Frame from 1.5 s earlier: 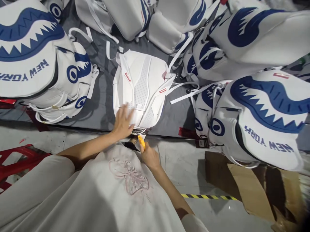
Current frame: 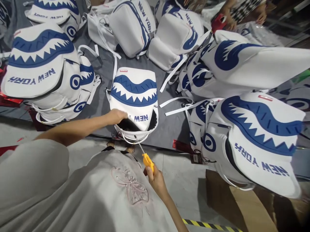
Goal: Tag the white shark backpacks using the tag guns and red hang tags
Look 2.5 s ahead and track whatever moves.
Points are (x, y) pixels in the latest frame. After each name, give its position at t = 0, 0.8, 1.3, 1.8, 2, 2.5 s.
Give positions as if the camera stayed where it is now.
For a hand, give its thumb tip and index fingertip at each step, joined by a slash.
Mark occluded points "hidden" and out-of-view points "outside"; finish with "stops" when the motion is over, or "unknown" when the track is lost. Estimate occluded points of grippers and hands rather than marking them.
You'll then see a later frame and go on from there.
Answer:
orange air blow gun: (148, 162) (141, 146) (137, 137) (158, 125) (147, 127) (141, 116)
white shark backpack: (134, 102) (144, 94) (135, 93) (130, 92) (131, 93) (139, 92)
left hand: (125, 113)/(124, 114) (146, 108)/(152, 109) (136, 85)/(139, 86) (134, 79)/(131, 87) (140, 83)/(138, 89) (139, 87)/(137, 90)

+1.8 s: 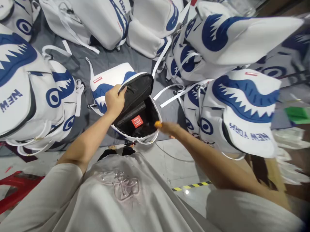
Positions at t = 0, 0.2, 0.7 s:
orange air blow gun: (158, 124) (147, 129) (137, 117)
white shark backpack: (124, 100) (125, 101) (134, 99)
left hand: (125, 85)/(123, 93) (134, 89)/(132, 95) (133, 94)/(131, 97)
right hand: (154, 123)/(159, 127) (145, 132)/(148, 132) (139, 123)/(141, 116)

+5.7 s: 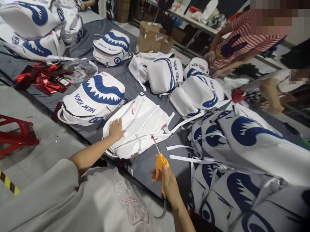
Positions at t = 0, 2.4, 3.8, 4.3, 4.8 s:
orange air blow gun: (160, 166) (150, 175) (127, 190) (127, 178) (135, 197)
white shark backpack: (136, 126) (139, 125) (145, 123) (144, 123) (158, 128)
left hand: (126, 129)/(122, 119) (113, 124)/(115, 125) (125, 120)/(131, 129) (125, 142)/(131, 134) (152, 141)/(163, 130)
right hand: (162, 161)/(154, 160) (150, 176)/(151, 178) (124, 184)/(126, 184) (124, 179)/(125, 182) (131, 196)/(134, 187)

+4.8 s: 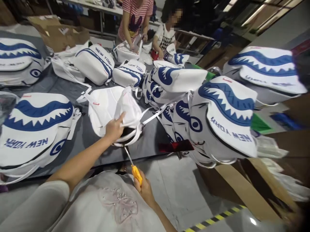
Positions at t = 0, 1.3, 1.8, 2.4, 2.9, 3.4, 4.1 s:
orange air blow gun: (137, 174) hidden (125, 148) (131, 145) (122, 141) (147, 147) (156, 149)
white shark backpack: (115, 113) (117, 124) (103, 119) (103, 118) (113, 114) (111, 116) (116, 121)
left hand: (119, 126)/(120, 112) (137, 133)/(130, 133) (114, 111)/(110, 117) (111, 108)/(109, 116) (114, 111)/(110, 116) (117, 113)/(114, 118) (111, 142)/(109, 131)

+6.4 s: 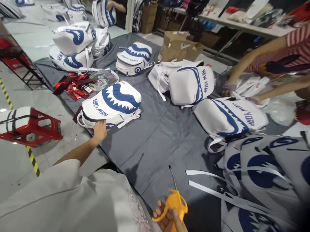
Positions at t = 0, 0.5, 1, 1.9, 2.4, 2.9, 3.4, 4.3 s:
orange air blow gun: (175, 205) (166, 186) (176, 183) (158, 145) (190, 170) (203, 192) (149, 191) (148, 179)
white shark backpack: (112, 104) (126, 108) (155, 133) (149, 132) (154, 131) (159, 145) (158, 142) (156, 134)
left hand: (108, 129)/(105, 121) (141, 100)/(135, 105) (139, 135)/(139, 122) (132, 130)/(133, 130) (148, 164)/(154, 156) (152, 167)/(159, 160) (130, 130)/(131, 134) (139, 127)/(145, 138)
right hand: (174, 205)/(168, 194) (172, 186)/(160, 182) (180, 184)/(167, 184) (161, 137)/(164, 149) (186, 171)/(192, 187) (202, 194)/(201, 200) (149, 192)/(146, 189) (145, 179)/(146, 182)

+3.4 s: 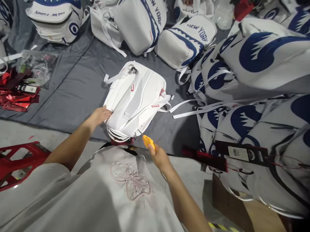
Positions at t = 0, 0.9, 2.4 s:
orange air blow gun: (148, 142) (145, 135) (147, 146)
white shark backpack: (136, 100) (128, 93) (162, 97)
left hand: (106, 106)/(110, 109) (113, 97)/(125, 105) (159, 109)/(156, 88)
right hand: (148, 143)/(146, 142) (142, 137)/(144, 138) (143, 152)/(147, 144)

